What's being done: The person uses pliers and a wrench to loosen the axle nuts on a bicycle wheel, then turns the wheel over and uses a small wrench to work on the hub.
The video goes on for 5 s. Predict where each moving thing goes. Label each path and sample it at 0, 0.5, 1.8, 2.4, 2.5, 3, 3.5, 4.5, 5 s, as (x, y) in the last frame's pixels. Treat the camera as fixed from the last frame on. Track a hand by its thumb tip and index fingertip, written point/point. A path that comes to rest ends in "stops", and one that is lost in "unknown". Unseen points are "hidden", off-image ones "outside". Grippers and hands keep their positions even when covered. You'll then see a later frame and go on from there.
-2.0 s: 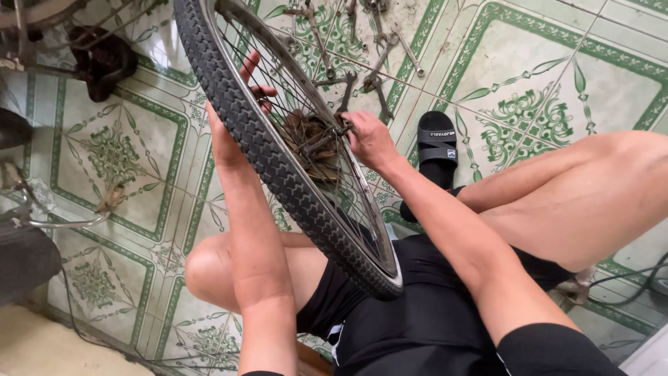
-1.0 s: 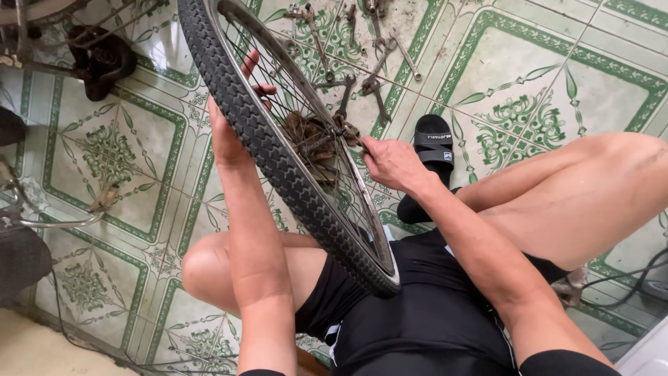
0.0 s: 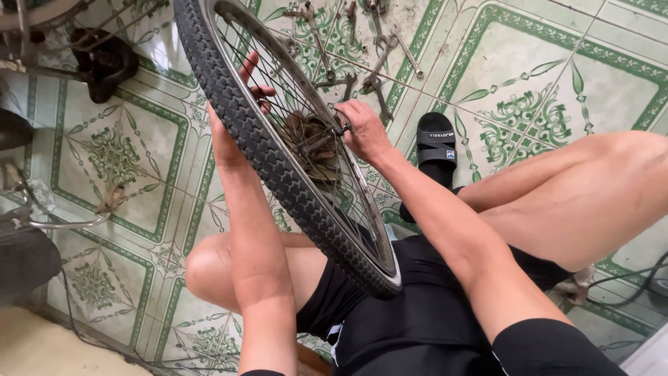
small metal wrench: (341, 118) (367, 138) (353, 135) (370, 128) (368, 135) (357, 140) (353, 137) (363, 140) (356, 140)
left hand: (235, 91)/(232, 57) (223, 88)/(235, 58) (231, 85)/(235, 57) (233, 87)/(236, 57) (231, 85)/(240, 57) (231, 87)/(235, 59) (232, 88)/(233, 58) (226, 89)/(242, 67) (231, 87)/(237, 59)
right hand: (350, 130)/(338, 109) (369, 153)/(371, 144) (358, 143)/(361, 141) (368, 139)/(373, 135) (368, 146)/(374, 143) (361, 149)/(367, 147) (358, 147)/(363, 146) (366, 152)/(370, 146) (360, 150)/(365, 146)

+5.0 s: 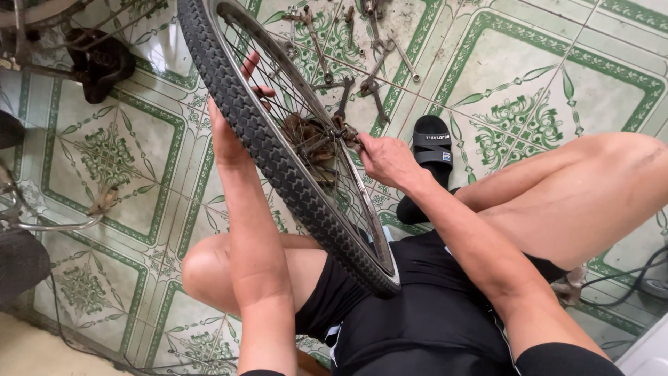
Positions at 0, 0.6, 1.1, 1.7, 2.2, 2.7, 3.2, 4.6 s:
small metal wrench: (355, 139) (346, 129) (362, 127) (357, 143) (355, 142) (347, 130) (368, 133) (351, 135)
right hand: (359, 149)/(364, 145) (349, 135)/(350, 128) (361, 140)/(364, 127) (360, 150)/(366, 148) (358, 150)/(364, 148) (352, 135)/(350, 127) (365, 148)/(371, 139) (355, 143)/(358, 143)

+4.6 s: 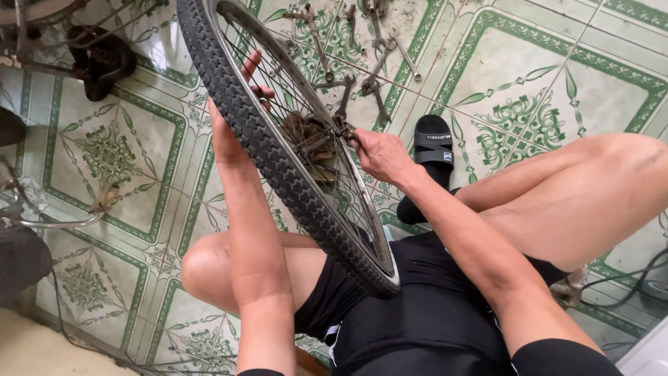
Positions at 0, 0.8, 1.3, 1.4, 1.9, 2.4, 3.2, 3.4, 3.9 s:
small metal wrench: (351, 135) (366, 137) (357, 142) (355, 140) (351, 133) (362, 132) (356, 139) (352, 137) (343, 126)
right hand: (355, 143)/(358, 142) (366, 151)/(370, 143) (361, 151)/(363, 145) (361, 150)/(362, 145) (356, 140)/(360, 140) (361, 141)/(363, 136) (361, 149)/(366, 147) (358, 145)/(362, 144) (353, 134)/(343, 117)

